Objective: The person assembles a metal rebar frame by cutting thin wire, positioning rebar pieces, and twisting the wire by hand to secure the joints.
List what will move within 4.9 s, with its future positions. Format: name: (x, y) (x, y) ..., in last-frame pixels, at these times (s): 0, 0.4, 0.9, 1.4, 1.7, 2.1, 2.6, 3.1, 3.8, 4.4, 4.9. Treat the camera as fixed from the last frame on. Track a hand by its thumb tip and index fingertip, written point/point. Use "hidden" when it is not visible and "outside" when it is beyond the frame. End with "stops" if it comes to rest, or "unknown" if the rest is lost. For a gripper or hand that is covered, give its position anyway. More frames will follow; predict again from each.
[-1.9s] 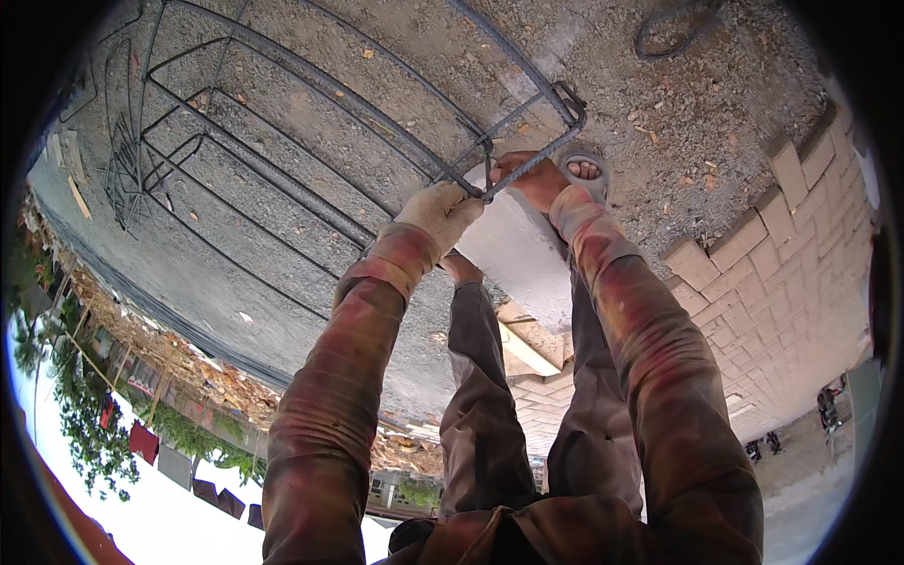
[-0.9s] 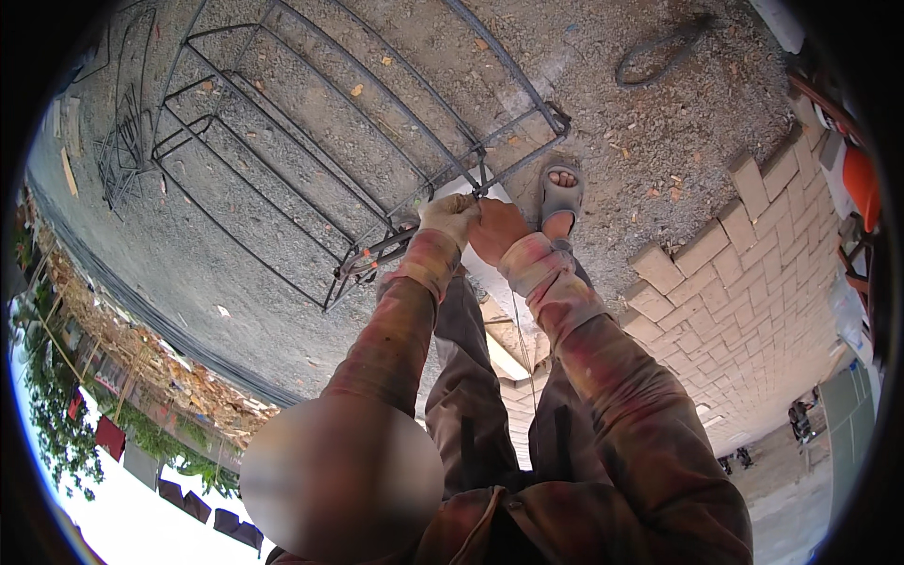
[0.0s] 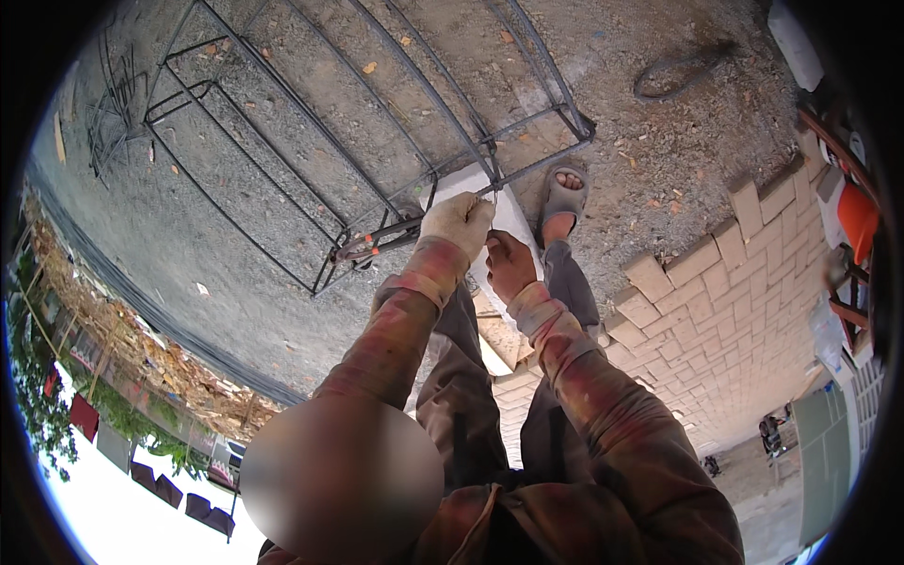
black pincers with orange bands: (373, 242) (373, 242) (369, 248) (567, 223) (552, 225) (541, 232) (555, 216) (523, 246) (547, 248) (555, 252) (502, 262)
thin tie wire: (493, 219) (508, 223) (510, 207) (512, 192) (514, 192) (512, 190) (593, 336) (590, 386) (594, 357) hidden hidden
left hand: (492, 209)/(486, 210) (502, 179)/(513, 194) (514, 192)/(526, 195) (520, 208)/(523, 204) (520, 208)/(524, 204) (519, 198)/(521, 196) (556, 176)/(563, 188) (533, 195)/(563, 211) (554, 192)/(571, 213) (548, 208)/(550, 222) (494, 252)/(502, 254)
right hand: (489, 243)/(481, 242) (504, 245)/(512, 230) (400, 247)/(396, 222) (606, 269)/(602, 227) (601, 266)/(591, 213) (593, 273)/(585, 223) (593, 305)/(613, 259) (548, 283)/(551, 283) (563, 295)/(574, 297) (558, 294)/(568, 290) (548, 273)/(537, 250)

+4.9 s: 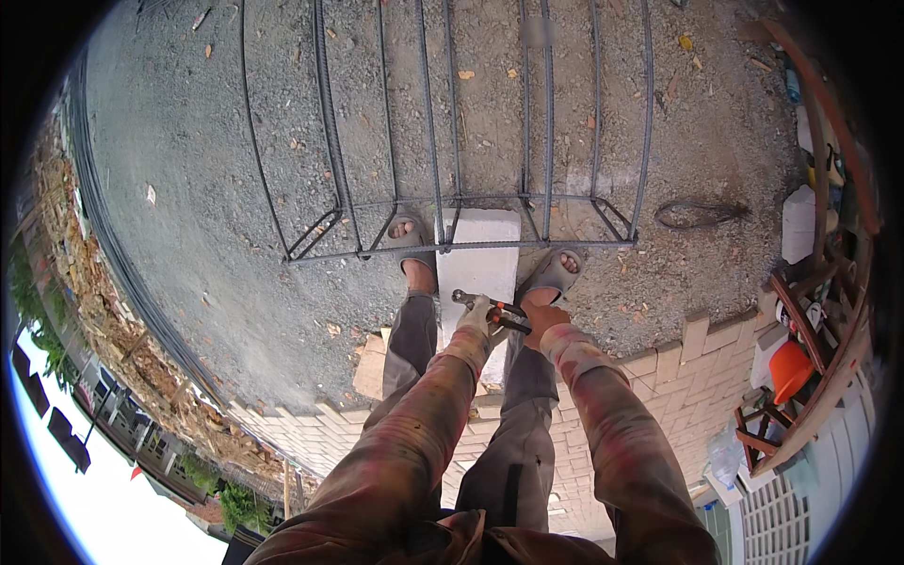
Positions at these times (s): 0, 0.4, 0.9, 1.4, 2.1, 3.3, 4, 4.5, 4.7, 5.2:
black pincers with orange bands: (496, 311) (487, 269) stops
left hand: (486, 297)/(492, 303) (423, 325)/(424, 322) (302, 378)/(304, 376) (160, 328)/(164, 323) (62, 276)/(68, 279) (191, 5)/outside outside outside unknown
right hand: (532, 336)/(528, 312) (515, 308)/(524, 273) (636, 424)/(635, 422) (389, 339)/(404, 339) (114, 234)/(124, 225) (90, 133)/(109, 115) (92, 125)/(112, 107) (92, 129)/(110, 111) (97, 136)/(114, 117) unknown

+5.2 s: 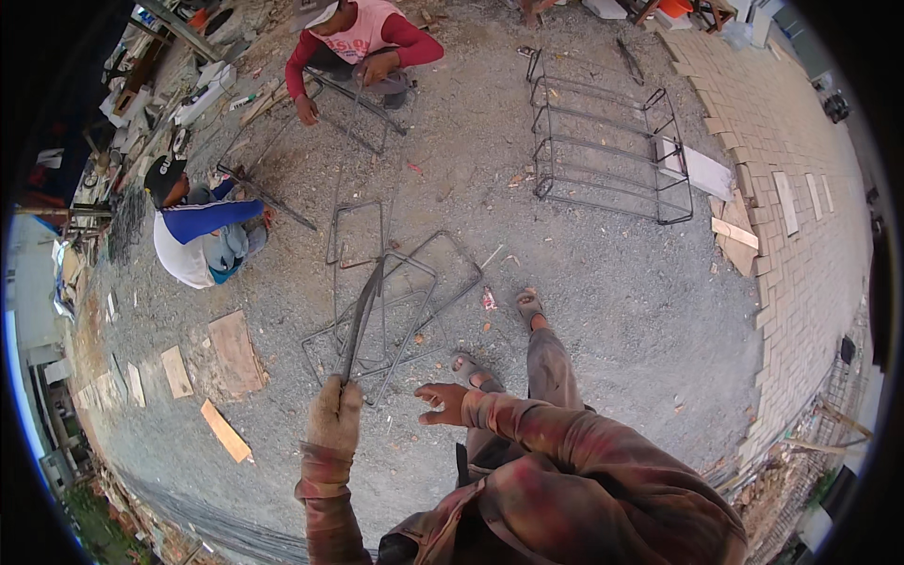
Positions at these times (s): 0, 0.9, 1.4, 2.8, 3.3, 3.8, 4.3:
rectangular rebar stirrup: (362, 322) (701, 217) (714, 291) (640, 196) (635, 188) (643, 202) (633, 170)
left hand: (355, 388)/(351, 393) (628, 160)/(624, 170) (664, 244)/(662, 253) (609, 137)/(608, 146) (611, 136)/(609, 145) (627, 147)/(615, 151) (597, 104)/(590, 102)
right hand: (421, 423)/(417, 393) (705, 287)/(704, 299) (745, 362)/(739, 384) (655, 247)/(651, 260) (652, 266)/(650, 278) (664, 270)/(662, 282) (654, 230)/(650, 235)

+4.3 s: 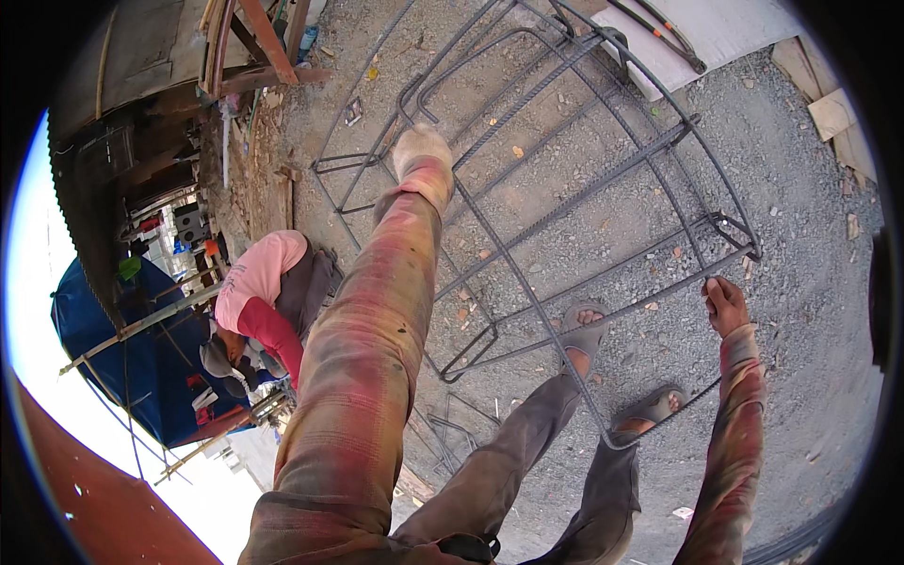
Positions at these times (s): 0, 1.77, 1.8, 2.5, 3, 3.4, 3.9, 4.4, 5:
rectangular rebar stirrup: (572, 226) (518, 149) (518, 148) (534, 173) (506, 146) (506, 146) (506, 146) (535, 138) (551, 151)
left hand: (429, 134)/(424, 139) (371, 76)/(368, 86) (371, 76)/(368, 86) (421, 67)/(408, 72) (536, 335)/(522, 315) (518, 453)/(520, 440) (541, 559)/(546, 556) outside/(567, 562) (553, 547)/(547, 541)
right hand: (708, 282)/(703, 297) (679, 228)/(663, 222) (677, 229)/(661, 223) (687, 287)/(667, 286) (711, 444)/(706, 440) (765, 471)/(768, 466) (636, 216)/(646, 194) (586, 144)/(597, 129) (596, 148)/(611, 123)

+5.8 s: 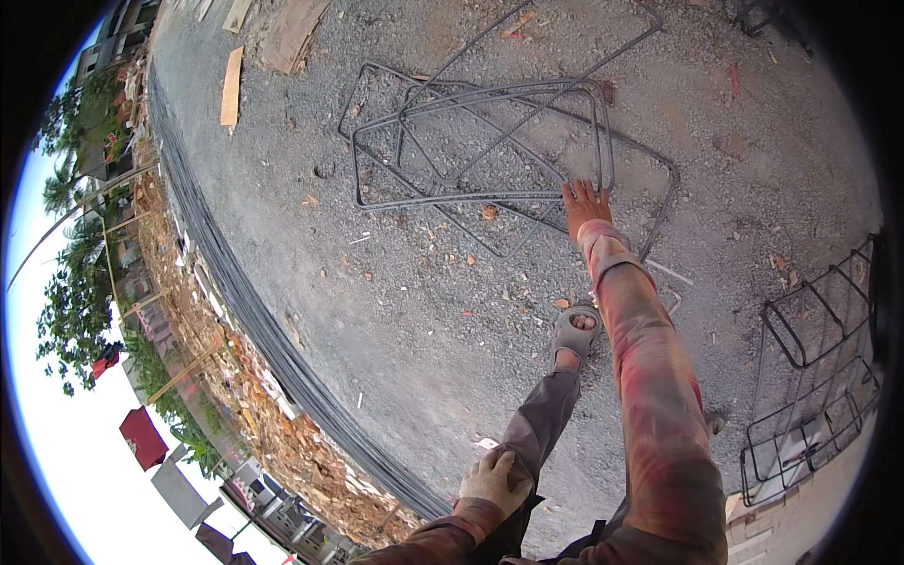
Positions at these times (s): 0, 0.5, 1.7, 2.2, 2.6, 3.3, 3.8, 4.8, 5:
rectangular rebar stirrup: (477, 147) (466, 169) outside hidden hidden hidden outside outside hidden
rectangular rebar stirrup: (484, 150) (473, 172) outside outside outside hidden hidden (792, 542) (749, 535)
left hand: (528, 484)/(509, 454) (519, 479)/(503, 450) (523, 467)/(510, 442) outside outside unknown
right hand: (577, 206)/(572, 188) (571, 220)/(568, 211) outside outside outside outside outside outside outside

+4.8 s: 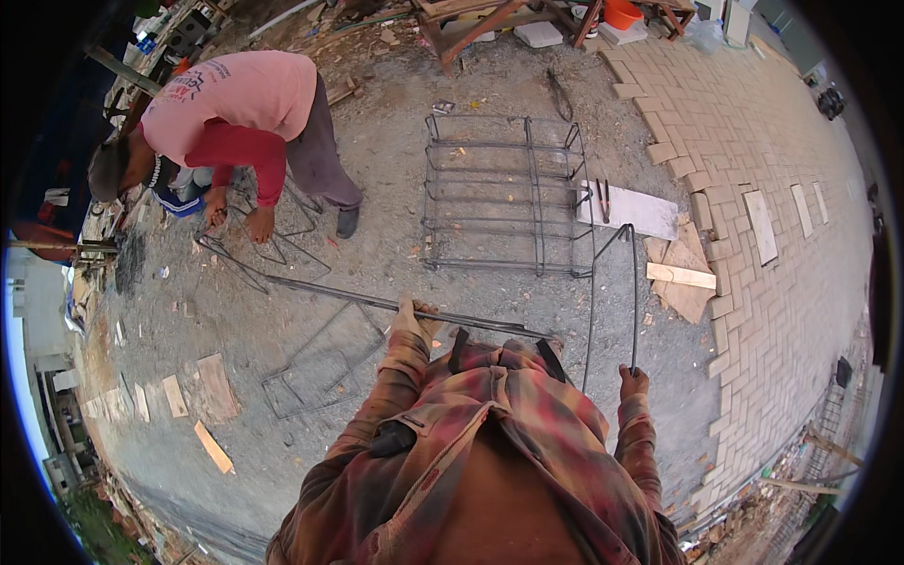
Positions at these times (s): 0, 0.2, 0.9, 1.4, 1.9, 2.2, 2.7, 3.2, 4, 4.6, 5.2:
rectangular rebar stirrup: (612, 318) (603, 287) (592, 192) (576, 210) (581, 191) stops
rectangular rebar stirrup: (381, 299) (414, 319) (422, 317) (464, 313) (483, 292) (481, 272) (485, 171) (484, 348) (446, 303) (451, 266) (453, 262)
left hand: (402, 294)/(417, 305) (401, 303)/(413, 311) (388, 327)/(408, 332) (407, 338)/(426, 338) (416, 330)/(426, 328) (416, 325)/(417, 330) (412, 74)/(461, 81) (473, 272)/(459, 279) (436, 220)/(421, 222) (445, 190)/(430, 192) (443, 189)/(429, 190)
right hand: (621, 366)/(624, 377) (618, 355)/(619, 368) (593, 208)/(591, 213) (603, 243)/(611, 241) (549, 262)/(547, 262) (516, 253)/(496, 255) (556, 160)/(550, 194) (531, 371)/(522, 385) (478, 307)/(477, 316) (495, 352)/(493, 365) (503, 341)/(502, 357)

